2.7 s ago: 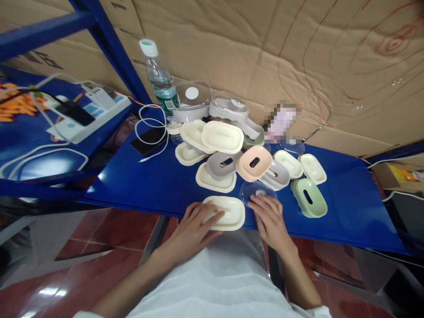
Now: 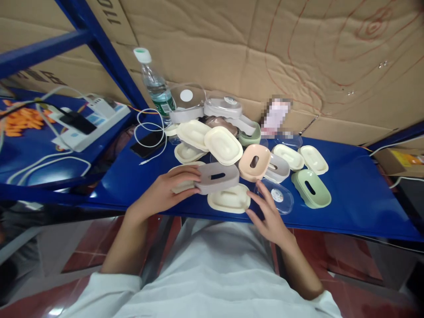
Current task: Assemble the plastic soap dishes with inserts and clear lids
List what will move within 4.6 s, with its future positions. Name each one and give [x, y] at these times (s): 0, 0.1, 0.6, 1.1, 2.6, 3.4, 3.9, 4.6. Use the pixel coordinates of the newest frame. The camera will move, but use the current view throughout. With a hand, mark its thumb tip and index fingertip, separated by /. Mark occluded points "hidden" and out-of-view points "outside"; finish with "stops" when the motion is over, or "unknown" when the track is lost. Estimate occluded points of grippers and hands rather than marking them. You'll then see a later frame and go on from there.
cream soap dish base: [229, 199] [229, 199] [225, 217] hidden hidden hidden hidden hidden
grey slotted insert: [217, 178] [221, 182] [229, 197] [227, 199] [230, 201] [253, 198] [344, 185] [339, 182]
clear lid with sticker: [275, 196] [275, 196] [275, 196] [275, 196] [232, 198] [255, 195] [345, 181] [341, 178]
left hand: [199, 189]/[202, 182] [201, 195]/[206, 189] [218, 223]/[220, 201] [215, 214]/[217, 203] [223, 218]/[227, 198] [219, 215]/[224, 194] [220, 209]/[225, 204] [207, 195]/[211, 190]
right hand: [249, 211]/[247, 192] [251, 211]/[250, 190] [235, 233]/[236, 208] [239, 218]/[231, 208] [242, 218]/[234, 203] [265, 215]/[266, 200] [335, 190]/[351, 184] [243, 192]/[243, 173]

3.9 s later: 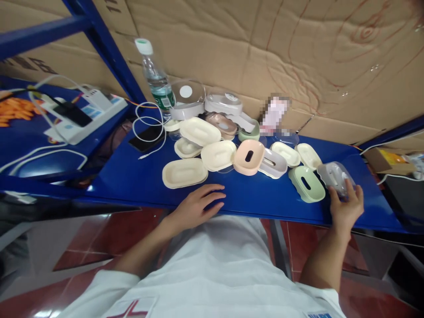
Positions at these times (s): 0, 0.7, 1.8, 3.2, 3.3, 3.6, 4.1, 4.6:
cream soap dish base: [185, 173] [183, 172] [216, 190] [221, 197] [221, 198] hidden hidden hidden
peach slotted insert: [249, 156] [249, 156] [249, 156] [226, 185] [225, 186] [223, 187] stops
left hand: [221, 203]/[225, 198] [208, 190]/[212, 184] [211, 190]/[219, 185] [217, 206]/[221, 173] [217, 205]/[221, 174] [216, 206]/[223, 177] [216, 204]/[220, 173] [180, 176]/[189, 163]
right hand: [328, 186]/[343, 180] [242, 186]/[244, 168] [224, 214]/[218, 198] [240, 204]/[231, 200] [240, 205]/[231, 203] [238, 204]/[229, 203] [230, 208]/[226, 197] [260, 193]/[260, 181]

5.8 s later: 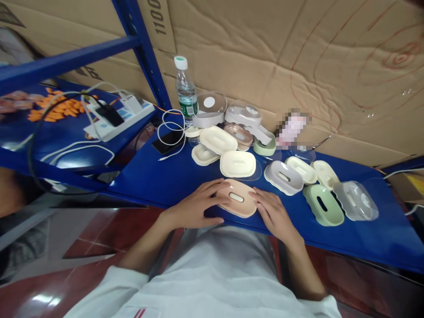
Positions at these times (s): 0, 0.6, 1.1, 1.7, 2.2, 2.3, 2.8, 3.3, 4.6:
peach slotted insert: [237, 198] [232, 205] [233, 203] [237, 207] [236, 199] [234, 201] [234, 199] [236, 198] [232, 197]
clear lid with sticker: [250, 173] [250, 173] [249, 177] [250, 187] [254, 184] [254, 184] [252, 180] [241, 190] [233, 194]
left hand: [221, 217]/[231, 203] [223, 217]/[227, 206] [222, 217]/[229, 201] [225, 216]/[232, 194] [224, 213]/[229, 195] [224, 213]/[229, 194] [225, 212]/[230, 192] [230, 213]/[227, 171] [227, 216]/[228, 180]
right hand: [258, 207]/[248, 194] [256, 191]/[252, 180] [262, 180]/[261, 181] [263, 180]/[256, 183] outside/[245, 311] outside [264, 194]/[259, 185] [264, 184]/[255, 173] [237, 215]/[229, 198]

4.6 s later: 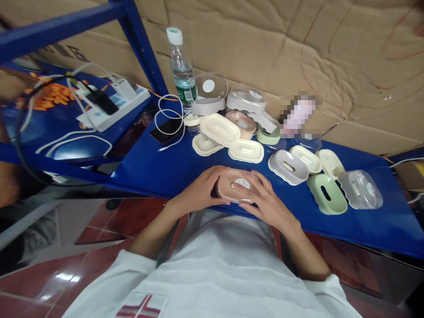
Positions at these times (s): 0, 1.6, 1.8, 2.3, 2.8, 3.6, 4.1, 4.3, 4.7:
cream soap dish base: [220, 129] [220, 129] [220, 129] [220, 129] [220, 129] [233, 132] [240, 166] [236, 177] [224, 182]
grey slotted insert: [360, 191] [360, 191] [360, 191] [363, 171] [365, 157] [368, 156] stops
clear lid with sticker: [362, 187] [362, 187] [362, 187] [366, 169] [369, 154] stops
peach slotted insert: [237, 187] [371, 191] [370, 188] [369, 176] stops
clear lid with sticker: [238, 184] [372, 188] [372, 186] [371, 173] stops
grey slotted insert: [288, 167] [288, 167] [288, 167] [288, 167] [288, 167] [275, 161] [287, 151] [281, 152] [250, 171]
left hand: [232, 205]/[232, 170] [228, 194]/[233, 184] [228, 194]/[232, 186] [227, 192]/[231, 187] [223, 189]/[231, 184] [226, 146]/[228, 143] [237, 171]/[238, 170] [231, 189]/[233, 188] [216, 190]/[220, 167]
right hand: [242, 204]/[233, 188] [364, 200]/[380, 193] unknown

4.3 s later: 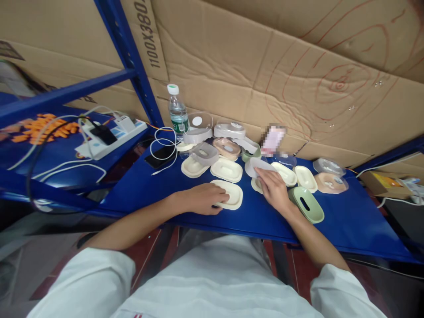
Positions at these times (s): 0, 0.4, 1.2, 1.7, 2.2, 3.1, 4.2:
cream soap dish base: [225, 194] [213, 200] hidden hidden hidden hidden hidden
grey slotted insert: [260, 170] [236, 188] [228, 203] [231, 199] [230, 199] [237, 195] [233, 193]
clear lid with sticker: [198, 122] [198, 122] [198, 122] [198, 122] [197, 135] [233, 188] [234, 189]
left hand: [220, 207]/[222, 206] [206, 209]/[209, 186] [217, 213]/[222, 192] [192, 135]/[187, 117] [201, 130]/[196, 119] [227, 198]/[236, 184] [226, 204]/[230, 184]
right hand: [260, 181]/[252, 168] [237, 201]/[225, 191] [228, 222]/[220, 208] [232, 215]/[227, 202] [233, 214]/[226, 202] [241, 203]/[245, 177] [242, 204]/[235, 184]

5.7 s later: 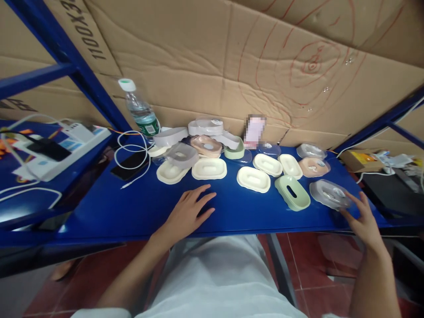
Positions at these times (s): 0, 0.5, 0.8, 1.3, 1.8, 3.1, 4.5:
cream soap dish base: [209, 169] [209, 169] [209, 169] [210, 168] [221, 182] [218, 193] hidden
grey slotted insert: [228, 140] [228, 140] [228, 140] [228, 140] [228, 140] [217, 183] [215, 183]
left hand: [212, 207]/[215, 195] [212, 209]/[216, 200] [212, 209]/[216, 199] [209, 184]/[211, 177] [219, 198]/[224, 193] [213, 201]/[224, 177] [221, 145]/[227, 128]
right hand: [343, 206]/[345, 192] [310, 169]/[319, 161] unknown

